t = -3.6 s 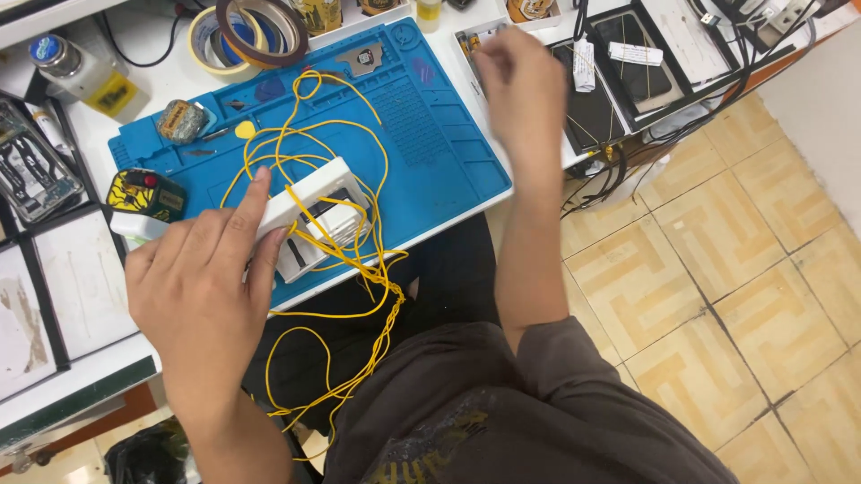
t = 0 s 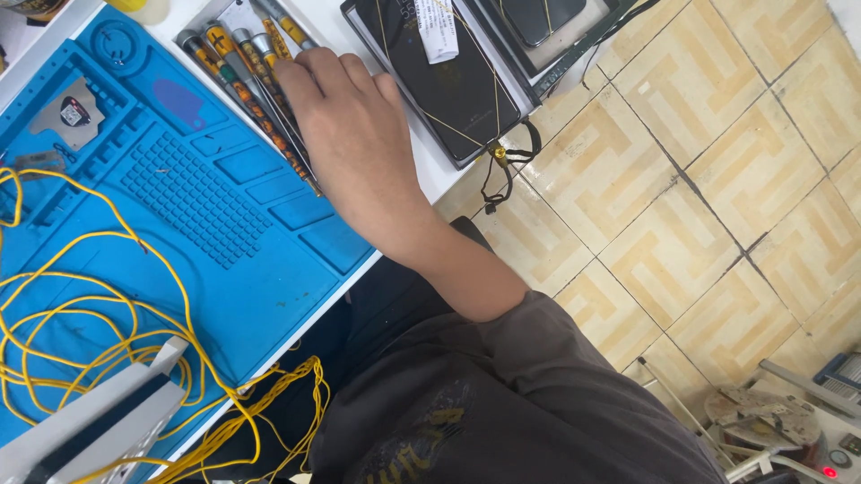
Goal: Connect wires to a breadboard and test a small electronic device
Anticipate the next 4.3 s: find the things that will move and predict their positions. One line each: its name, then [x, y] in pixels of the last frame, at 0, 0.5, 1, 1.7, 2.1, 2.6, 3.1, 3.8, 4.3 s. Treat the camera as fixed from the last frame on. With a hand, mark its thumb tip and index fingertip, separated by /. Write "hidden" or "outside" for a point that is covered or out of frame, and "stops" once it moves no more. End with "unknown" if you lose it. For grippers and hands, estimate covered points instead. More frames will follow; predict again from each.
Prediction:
small flat metal blade: hidden hidden hidden hidden [261, 274] [227, 332] [182, 370] hidden hidden
right hand: [315, 109]/[281, 67] [331, 65]/[302, 48] [352, 73]/[316, 54] [334, 130]/[332, 125] [269, 277]/[263, 279] [228, 338]/[224, 317] [194, 360]/[163, 370] outside outside

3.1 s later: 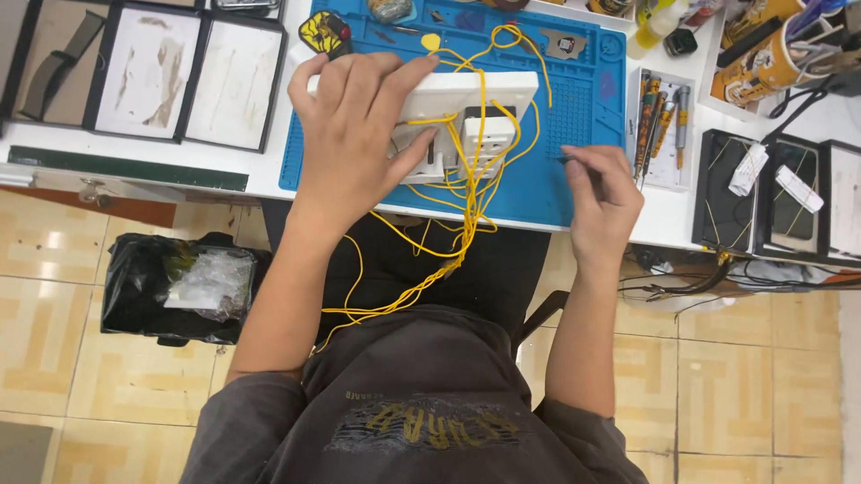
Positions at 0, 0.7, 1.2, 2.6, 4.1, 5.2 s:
white perforated breadboard with socket and yellow wires: [428, 121] [410, 125] [413, 127] [414, 125] [421, 125] [424, 124]
small flat metal blade: [562, 159] hidden hidden hidden hidden [432, 108]
left hand: [436, 120]/[425, 61] [441, 134]/[401, 94] [411, 111]/[401, 124] [408, 110]/[391, 132] [416, 113]/[400, 126] [417, 107]/[411, 109]
right hand: [570, 161]/[566, 149] [416, 102]/[413, 105] [420, 99]/[419, 97] [430, 88]/[425, 107] [435, 91]/[437, 108] [448, 99]/[443, 101]

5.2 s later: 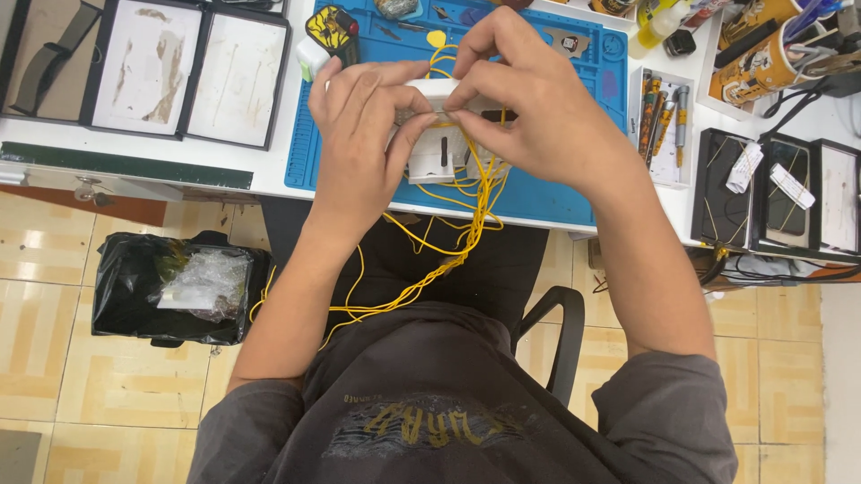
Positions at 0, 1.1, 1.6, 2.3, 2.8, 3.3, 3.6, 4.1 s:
left hand: [427, 110]/[420, 112] [429, 101]/[426, 100] [427, 103]/[429, 97] [424, 100]/[421, 105] [421, 101]/[419, 107] stops
right hand: [457, 103]/[454, 105] [444, 98]/[436, 83] [450, 104]/[433, 86] [443, 97]/[439, 79] [453, 101]/[468, 105] [453, 98]/[468, 107] [457, 98]/[465, 108] [458, 112]/[467, 93]

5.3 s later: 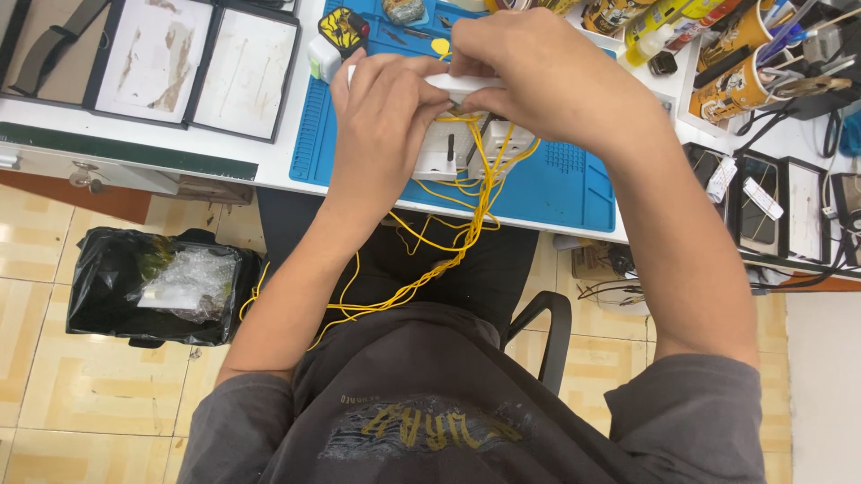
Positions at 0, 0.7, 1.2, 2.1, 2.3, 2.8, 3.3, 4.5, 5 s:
left hand: [444, 95]/[435, 102] [437, 100]/[431, 107] [435, 101]/[429, 107] [433, 94]/[427, 97] [435, 93]/[428, 98] [437, 96]/[431, 100] [437, 97]/[430, 98] [429, 92]/[432, 66] [438, 176]/[426, 158]
right hand: [469, 99]/[474, 74] [464, 112]/[471, 69] [464, 109]/[472, 70] [461, 101]/[468, 68] [462, 100]/[470, 69] [473, 96]/[476, 67] [465, 97]/[469, 60] [445, 83]/[464, 81] [454, 85]/[468, 79]

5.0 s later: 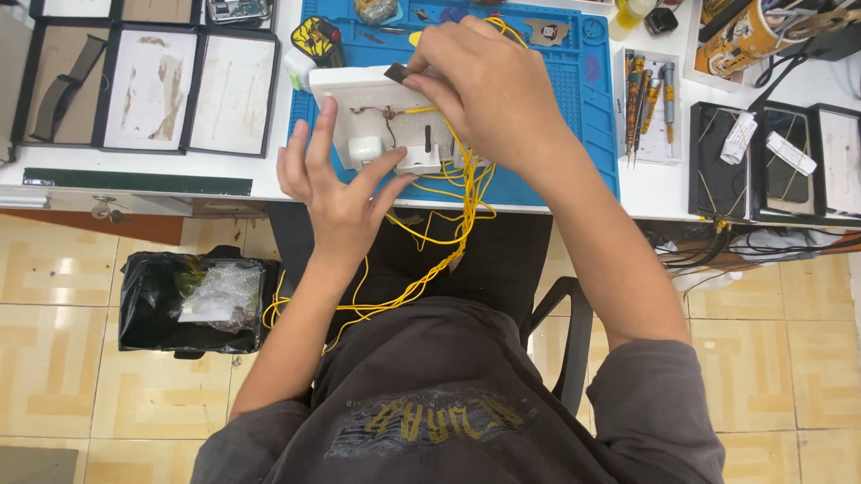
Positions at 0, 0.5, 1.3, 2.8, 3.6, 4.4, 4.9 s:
white perforated breadboard with socket and yellow wires: [397, 118] [397, 117] [394, 116] [379, 107] [390, 108] stops
small flat metal blade: [396, 73] [400, 71] [401, 68] [651, 122] hidden hidden hidden
left hand: [413, 170]/[401, 153] [400, 174]/[397, 176] [223, 233]/[226, 280] [340, 117]/[311, 70] [345, 113]/[322, 75] [346, 114]/[311, 68] [347, 111]/[312, 66]
right hand: [413, 77]/[425, 69] [414, 76]/[432, 73] [416, 77]/[431, 71] [655, 126]/[659, 116] [670, 11]/[695, 2] [644, 23]/outside [650, 19]/outside

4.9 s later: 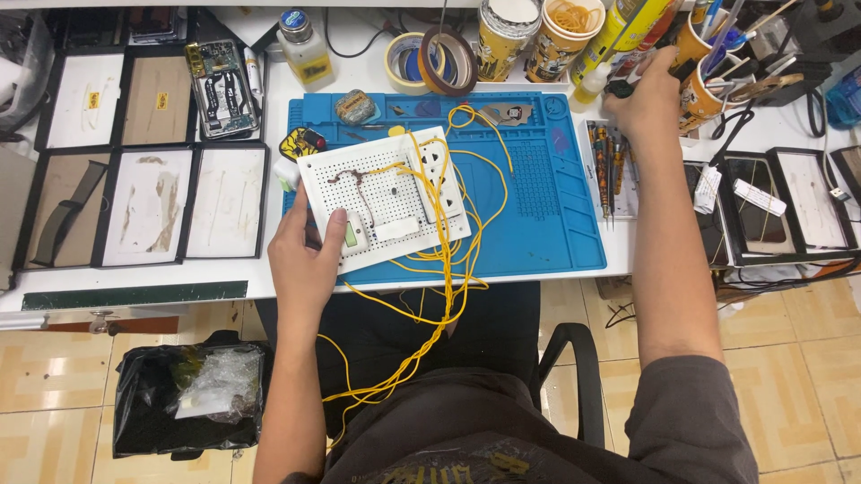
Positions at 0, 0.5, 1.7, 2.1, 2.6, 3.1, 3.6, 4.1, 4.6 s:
black strapless smartwatch: [619, 90] [591, 152] [438, 310] [444, 319] [437, 321] [435, 323] stops
left hand: [338, 214]/[303, 177] [323, 216]/[286, 183] [415, 318]/[446, 279] [422, 329]/[449, 286] [417, 325]/[444, 283] [417, 327]/[440, 290] [415, 328]/[441, 292] [412, 337]/[440, 298] [406, 336]/[434, 295]
right hand: [607, 98]/[644, 72] [581, 173]/[631, 150] [450, 377]/[440, 332] [468, 364]/[464, 293] [468, 379]/[469, 320] [475, 379]/[471, 320] [474, 377]/[471, 321] stops

